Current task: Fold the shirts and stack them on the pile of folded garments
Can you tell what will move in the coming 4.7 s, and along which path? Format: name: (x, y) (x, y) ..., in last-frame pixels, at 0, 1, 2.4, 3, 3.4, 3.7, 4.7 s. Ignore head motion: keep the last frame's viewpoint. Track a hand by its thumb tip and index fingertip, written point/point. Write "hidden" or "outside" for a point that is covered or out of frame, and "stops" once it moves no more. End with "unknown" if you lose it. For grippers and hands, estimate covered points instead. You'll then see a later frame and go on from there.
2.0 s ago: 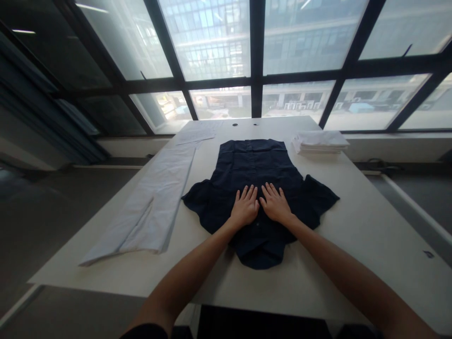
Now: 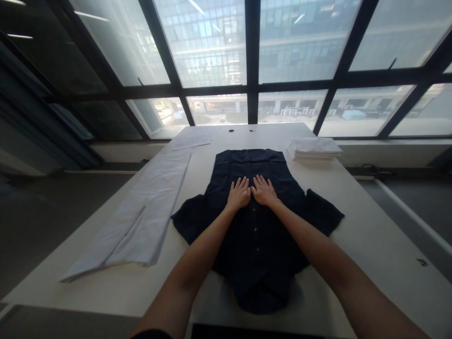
left hand: (250, 188)/(250, 179) (225, 182)/(222, 175) (228, 176)/(227, 169) (244, 170)/(244, 163) (239, 167)/(238, 161) (232, 164)/(230, 159) (235, 158)/(233, 154)
right hand: (254, 186)/(255, 177) (275, 180)/(278, 172) (272, 175)/(276, 167) (255, 170)/(254, 163) (260, 167)/(263, 160) (269, 163)/(273, 157) (269, 158)/(272, 152)

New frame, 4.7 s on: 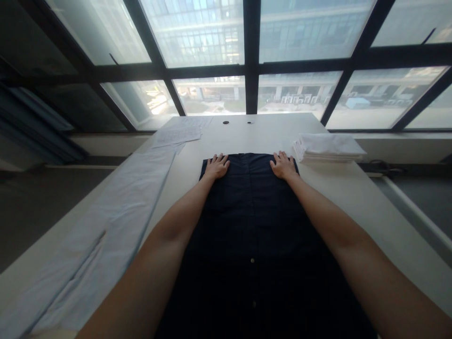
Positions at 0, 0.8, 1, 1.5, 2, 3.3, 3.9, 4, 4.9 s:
navy short-sleeved button shirt: (252, 240) (252, 240) (252, 240) (252, 240) (252, 240) (250, 210) stops
left hand: (229, 161)/(227, 155) (221, 278)/(226, 249) (222, 279)/(226, 249) (227, 230)/(228, 211) (257, 236)/(259, 215) (255, 235)/(258, 215) unknown
right hand: (271, 160)/(274, 153) (283, 272)/(278, 240) (289, 275)/(287, 243) (281, 225)/(280, 206) (262, 227)/(260, 208) (342, 201)/(343, 205) (304, 215)/(299, 199) (295, 219)/(295, 201) (281, 202)/(286, 187)

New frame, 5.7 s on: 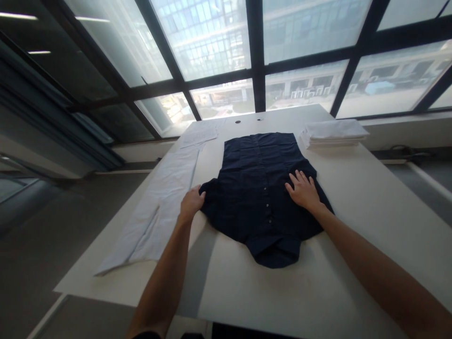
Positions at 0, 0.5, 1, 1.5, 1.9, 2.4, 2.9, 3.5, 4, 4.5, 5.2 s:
left hand: (204, 190)/(202, 184) (204, 194)/(200, 196) (229, 189)/(230, 182) (245, 192)/(246, 180) (247, 195)/(249, 183) (237, 189)/(232, 178) (238, 190)/(233, 178) (255, 202)/(253, 188) (255, 201)/(253, 188) (255, 201)/(254, 186) (275, 234)/(284, 219)

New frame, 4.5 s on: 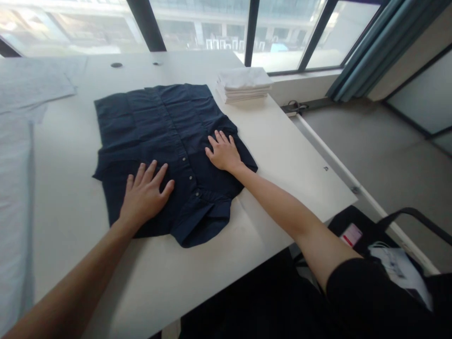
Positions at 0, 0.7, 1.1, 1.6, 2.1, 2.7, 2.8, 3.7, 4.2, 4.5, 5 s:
left hand: (173, 182)/(168, 164) (205, 210)/(212, 189) (200, 236)/(210, 203) (186, 234)/(207, 210) (180, 230)/(207, 208) (188, 223)/(203, 202) (189, 222)/(201, 203) (189, 215)/(198, 206) (181, 203)/(181, 185) (181, 202)/(185, 186) (185, 209)/(201, 191)
right hand: (207, 149)/(209, 137) (213, 144)/(210, 134) (211, 149)/(210, 139) (212, 148)/(210, 138) (214, 148)/(219, 135) (214, 143)/(217, 132) (215, 146)/(214, 138) (222, 204)/(219, 198) (220, 185)/(224, 188) (221, 183)/(215, 177) (209, 204)/(190, 192)

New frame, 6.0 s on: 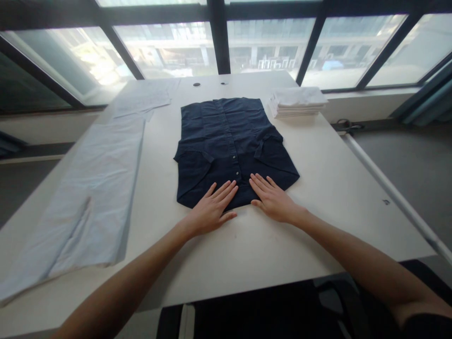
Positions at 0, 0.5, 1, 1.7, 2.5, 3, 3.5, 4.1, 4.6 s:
left hand: (238, 214)/(241, 187) (236, 209)/(241, 188) (236, 208)/(241, 188) (237, 209)/(241, 188) (237, 209)/(240, 186) (237, 208)/(240, 185) (237, 209)/(242, 187) (207, 180)/(211, 168) (207, 181)/(206, 168)
right hand: (252, 200)/(246, 181) (246, 206)/(238, 185) (247, 206)/(247, 185) (241, 224)/(233, 198) (241, 214)/(238, 196) (252, 195)/(257, 179) (254, 190)/(251, 174) (258, 187)/(254, 171) (269, 170)/(265, 155)

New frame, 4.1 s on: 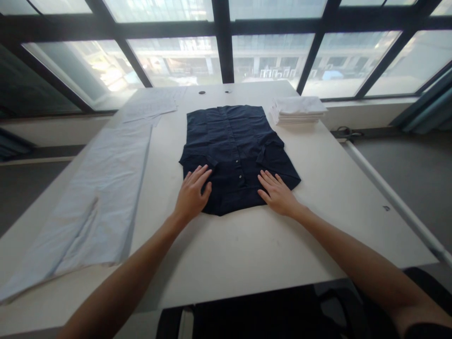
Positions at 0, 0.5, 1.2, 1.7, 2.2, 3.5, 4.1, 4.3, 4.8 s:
left hand: (210, 183)/(215, 171) (210, 184)/(210, 171) (209, 184)/(209, 171) (209, 184)/(208, 171) (209, 184)/(208, 172) (203, 180)/(204, 178) (229, 200)/(233, 196) (228, 197)/(234, 186) (228, 200)/(234, 184)
right hand: (259, 191)/(256, 176) (270, 174)/(266, 160) (274, 174)/(279, 163) (275, 172)/(276, 161) (267, 183)/(267, 170) (254, 204)/(259, 208) (284, 178)/(287, 181) (272, 182)/(268, 172) (249, 209)/(246, 189)

